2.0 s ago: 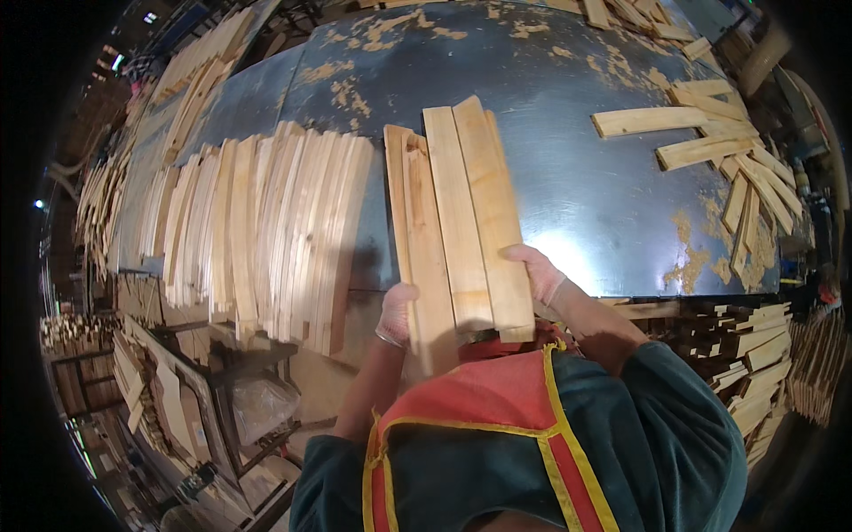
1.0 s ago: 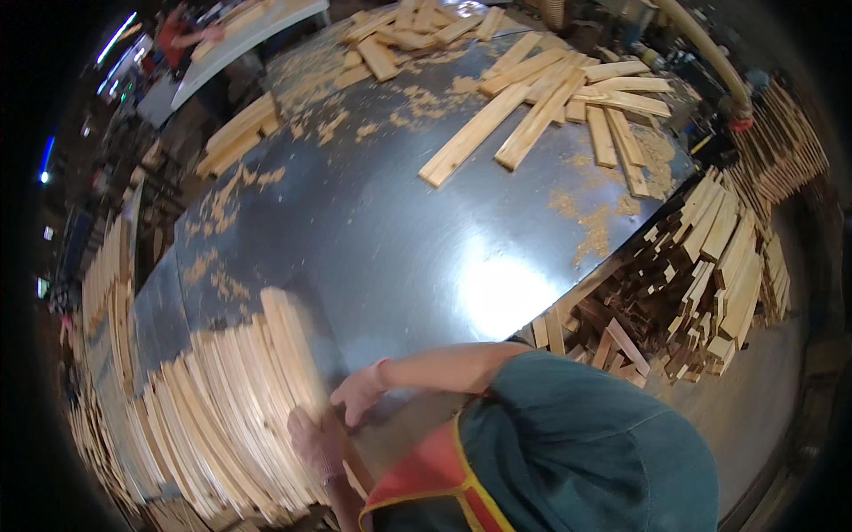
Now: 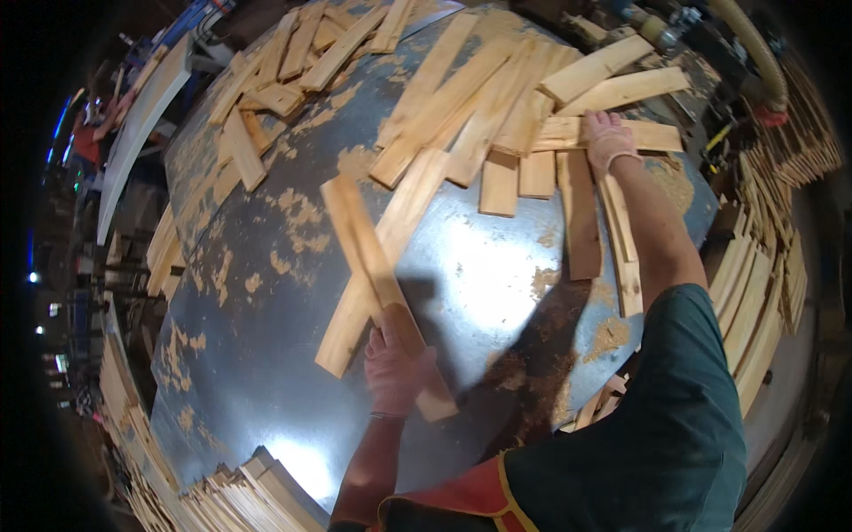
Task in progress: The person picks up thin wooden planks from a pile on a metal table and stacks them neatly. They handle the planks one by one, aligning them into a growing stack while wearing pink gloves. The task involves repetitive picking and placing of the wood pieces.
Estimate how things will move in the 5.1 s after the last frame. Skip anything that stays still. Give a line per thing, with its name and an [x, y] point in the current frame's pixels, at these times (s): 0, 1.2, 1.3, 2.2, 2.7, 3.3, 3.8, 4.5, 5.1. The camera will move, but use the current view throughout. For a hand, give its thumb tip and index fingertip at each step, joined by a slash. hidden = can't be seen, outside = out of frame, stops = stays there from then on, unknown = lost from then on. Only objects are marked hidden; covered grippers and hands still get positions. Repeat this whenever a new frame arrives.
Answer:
wooden plank: [383, 293] [338, 408] [293, 353] [355, 42] hidden hidden hidden hidden hidden
wooden plank: [426, 77] [426, 77] [426, 77] [436, 66] [341, 210] [329, 482] [313, 486] [314, 503] [314, 503]
wooden plank: [442, 109] [442, 109] [442, 109] [453, 104] [380, 223] [306, 423] [319, 454] [295, 425] [311, 482]
bundle of wooden planks: [513, 106] [513, 106] [513, 106] [513, 106] [438, 209] [348, 357] [348, 357] [358, 335] [335, 404]
wooden plank: [579, 213] [579, 213] [579, 213] [579, 213] [494, 341] hidden hidden [409, 382] [409, 382]
wooden plank: [623, 253] [623, 253] [623, 253] [623, 253] [525, 324] [454, 406] stops
left hand: [429, 352]/[381, 313] [383, 440]/[380, 425] [336, 395]/[330, 379] [434, 128]/[398, 107] [413, 323]/[363, 297] [337, 514]/[352, 484] [350, 525]/[335, 517] [371, 450]/[326, 440] [348, 514]/[350, 487]
right hand: [597, 138]/[592, 113] [442, 392]/[450, 359] [469, 359]/[479, 326] [592, 91]/[601, 96] [461, 213]/[467, 194] [424, 446]/[404, 420] [380, 466]/[375, 451] [401, 368]/[400, 301] [395, 438]/[371, 386]

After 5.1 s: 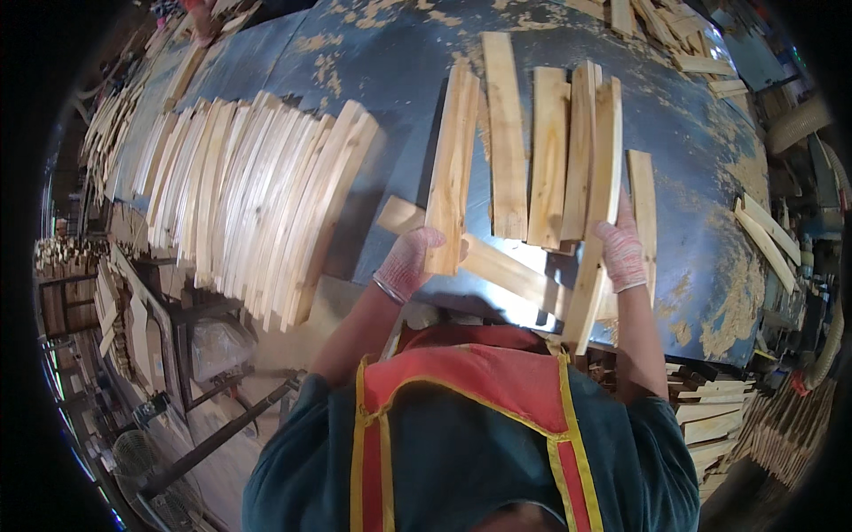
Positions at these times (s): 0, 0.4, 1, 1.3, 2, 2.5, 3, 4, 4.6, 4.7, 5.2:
wooden plank: [493, 266] [493, 266] [480, 251] [481, 267] [392, 210] [334, 217] hidden hidden hidden hidden hidden
wooden plank: [453, 173] [349, 214] [337, 212] [337, 212] [337, 212] hidden hidden hidden hidden hidden hidden
bundle of wooden planks: [583, 160] [563, 156] [568, 148] [615, 160] [416, 214] [353, 220] [371, 216] [371, 216] [371, 216] [371, 216] hidden
wooden plank: [506, 133] [506, 133] [506, 133] [506, 133] [506, 133] [506, 133] [506, 133] [424, 219] [384, 212] [375, 217] [392, 213]
wooden plank: hidden [553, 162] [553, 162] [553, 162] [553, 162] [553, 162] [566, 165] [436, 202] [388, 222] [380, 227] [398, 229]
wooden plank: [616, 211] [616, 211] [616, 211] [616, 211] [616, 211] [616, 211] [616, 211] [446, 206] [398, 227] [390, 231] [409, 229]
wooden plank: [644, 233] [644, 233] [644, 233] [644, 233] [644, 233] [644, 233] [644, 233] [644, 233] [648, 236] [637, 232] [635, 119]
wooden plank: hidden hidden [626, 122] [626, 122] [626, 122] [626, 122] [626, 122] [626, 122] [626, 122] [626, 122] [604, 111]
left hand: [438, 235]/[458, 220] [336, 279]/[309, 246] [413, 279]/[408, 226] [448, 273]/[454, 224] [409, 253]/[419, 240] [373, 279]/[344, 240] [418, 270]/[401, 227] [419, 292]/[407, 256] [375, 286]/[353, 247] [371, 288]/[349, 251] [426, 294]/[401, 251]
right hand: [598, 222]/[616, 183] [348, 255]/[372, 222] [536, 211]/[573, 163] [624, 209]/[631, 187] [420, 290]/[438, 255] [397, 243]/[406, 209] [555, 210]/[578, 190] [421, 277]/[435, 251] [636, 263]/[658, 252] [624, 268]/[643, 248] [654, 152]/[654, 116]

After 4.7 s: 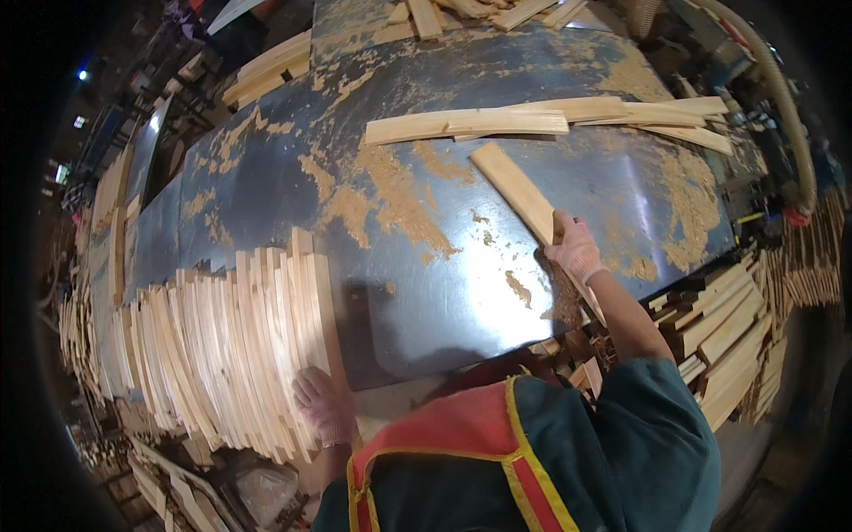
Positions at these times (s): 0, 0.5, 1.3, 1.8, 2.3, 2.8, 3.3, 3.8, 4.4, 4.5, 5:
wooden plank: [535, 215] [477, 111] [379, 302] [336, 322] [333, 330] [333, 330] hidden hidden hidden hidden hidden
wooden plank: [466, 124] [449, 122] [375, 294] [327, 315] [325, 317] [325, 317] hidden hidden hidden hidden hidden
wooden plank: [552, 110] [552, 110] [552, 110] [523, 193] [474, 154] [446, 157] [341, 310] [345, 316] [345, 316] [345, 316] hidden
wooden plank: hidden hidden hidden hidden hidden [593, 109] [593, 109] [593, 109] [481, 177] [458, 196] [350, 329]
wooden plank: hidden hidden [565, 115] [565, 115] [565, 115] [565, 115] [565, 115] [565, 115] [503, 192] [469, 196] [362, 327]
left hand: [339, 391]/[305, 370] [379, 376]/[337, 354] [429, 385]/[391, 361] [358, 384]/[329, 367] [355, 381]/[329, 367] [355, 381]/[327, 367] [351, 354]/[329, 334] [483, 245]/[461, 212] [502, 205]/[488, 200] [487, 226]/[461, 217] [404, 364]/[370, 340]
right hand: [547, 252]/[557, 221] [518, 126]/[498, 93] [385, 347]/[395, 324] [566, 241]/[575, 214] [490, 184]/[501, 156] [449, 179]/[460, 169] [395, 319]/[375, 298] [554, 90]/[564, 65] [529, 246]/[521, 224] [503, 288]/[495, 267] [368, 349]/[366, 337]

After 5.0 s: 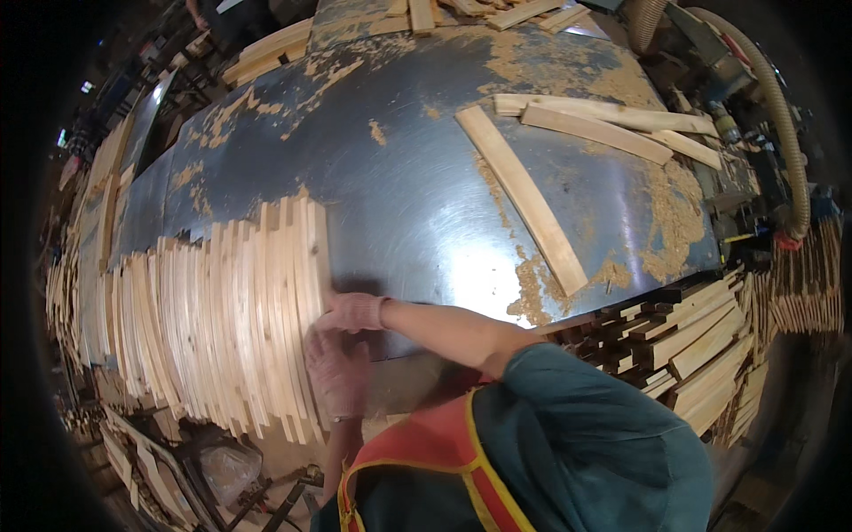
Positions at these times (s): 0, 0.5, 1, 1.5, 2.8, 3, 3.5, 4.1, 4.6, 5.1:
wooden plank: [523, 197] [513, 194] [395, 196] [399, 225] [314, 299] [314, 299] [314, 299] hidden hidden hidden
wooden plank: [586, 110] [586, 110] [493, 94] [578, 159] [530, 160] [486, 166] [350, 278] [329, 273] [329, 273] hidden
wooden plank: hidden hidden hidden [649, 104] [591, 107] [573, 134] [513, 243] [714, 346] hidden hidden
wooden plank: hidden hidden hidden hidden [663, 110] [663, 110] [663, 110] [663, 110] [663, 110] [564, 91]
left hand: [358, 348]/[326, 320] [441, 311]/[422, 268] [430, 244]/[397, 207] [422, 285]/[409, 252] [489, 260]/[468, 215] [470, 269]/[466, 255] [360, 379]/[343, 360] [418, 339]/[421, 299] [454, 254]/[454, 208] [476, 139]/[470, 104]
right hand: [324, 330]/[326, 319] [523, 242]/[540, 209] [548, 130]/[548, 95] [439, 297]/[420, 281] [601, 123]/[603, 103] [569, 151]/[560, 162] [511, 258]/[501, 242] [713, 359]/[711, 354] [643, 168]/[655, 169] [639, 99]/[635, 109]

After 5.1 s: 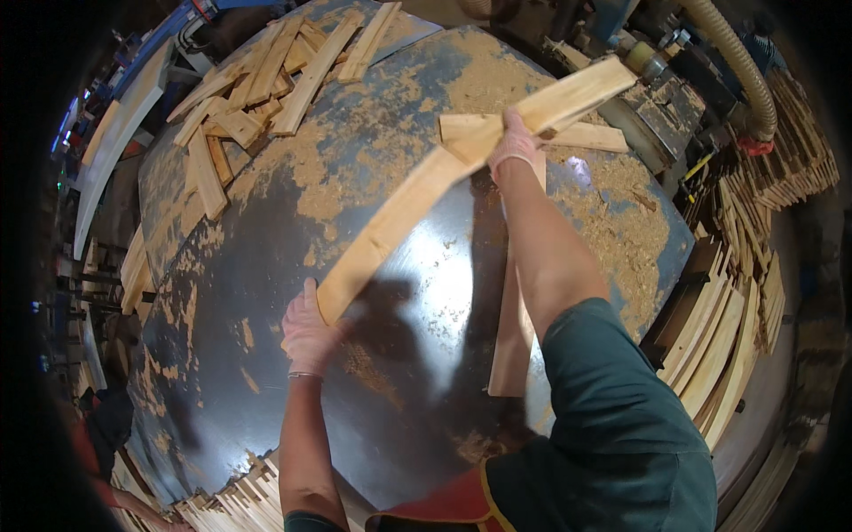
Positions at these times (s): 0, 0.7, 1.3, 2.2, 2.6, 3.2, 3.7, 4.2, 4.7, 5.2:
wooden plank: [516, 293] [516, 293] [512, 296] [377, 389] [357, 458] [340, 527] [334, 511] [334, 511] hidden hidden
wooden plank: [386, 233] [357, 457] outside [333, 514] [333, 514] hidden hidden hidden hidden hidden
wooden plank: [546, 110] [372, 431] [344, 524] [341, 509] [341, 509] hidden hidden hidden hidden hidden
wooden plank: hidden [487, 235] [487, 235] [281, 327] [355, 467] [349, 528] [345, 508] [345, 508] hidden hidden
wooden plank: hidden hidden [384, 281] [384, 281] [384, 281] [384, 281] [320, 327] [217, 100] hidden hidden
wooden plank: hidden hidden hidden hidden [566, 173] [566, 173] [566, 173] [566, 173] [434, 386] [399, 454]
wooden plank: hidden hidden hidden hidden hidden hidden hidden [528, 136] [422, 225] [427, 306]
left hand: [341, 324]/[310, 283] [423, 499]/[392, 474] [407, 527]/[370, 519] [405, 459]/[373, 437] [397, 490]/[383, 463] [420, 517]/[384, 511] [419, 472]/[386, 452] [422, 459]/[386, 434] [432, 438]/[391, 405] [426, 499]/[415, 471]
right hand: [508, 107]/[510, 116] [369, 461]/[380, 431] [460, 342]/[480, 302] [391, 298]/[370, 256] [421, 498]/[412, 463] [358, 423]/[348, 399] [427, 314]/[423, 280] [357, 214]/[344, 150] [444, 253]/[398, 209] [425, 301]/[418, 298]

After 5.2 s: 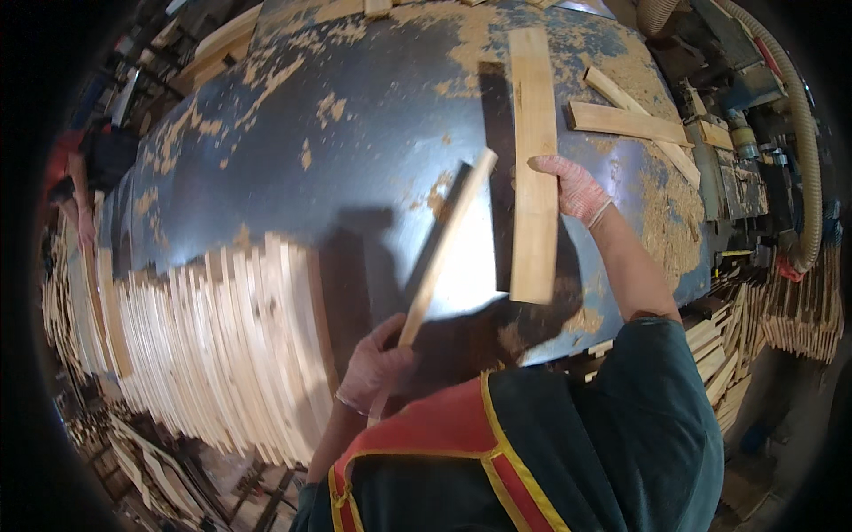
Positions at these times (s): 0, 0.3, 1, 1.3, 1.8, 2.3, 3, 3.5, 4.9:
wooden plank: [437, 273] [375, 318] hidden hidden hidden hidden hidden hidden hidden
wooden plank: [535, 166] [407, 311] hidden hidden hidden hidden hidden hidden hidden
thick bundle of wooden planks: [286, 346] [286, 346] [331, 347] [345, 335] [325, 277] [342, 326] [315, 325] [286, 359] [286, 359]
wooden plank: hidden hidden hidden hidden hidden hidden [219, 378] [202, 376] [244, 319]
left hand: [412, 350]/[411, 320] [385, 380]/[379, 357] [340, 444]/[348, 435] [305, 377]/[296, 372] [292, 305]/[261, 293] [299, 359]/[257, 322] [233, 443]/[247, 439] [207, 448]/[224, 439] [206, 435]/[208, 431]
right hand: [533, 163]/[517, 166] [411, 299]/[412, 286] [360, 292]/[380, 259] [366, 266]/[378, 239] [365, 215]/[378, 178] [397, 353]/[393, 310] [360, 329]/[356, 302] [198, 388]/[208, 369] [216, 374]/[217, 359]

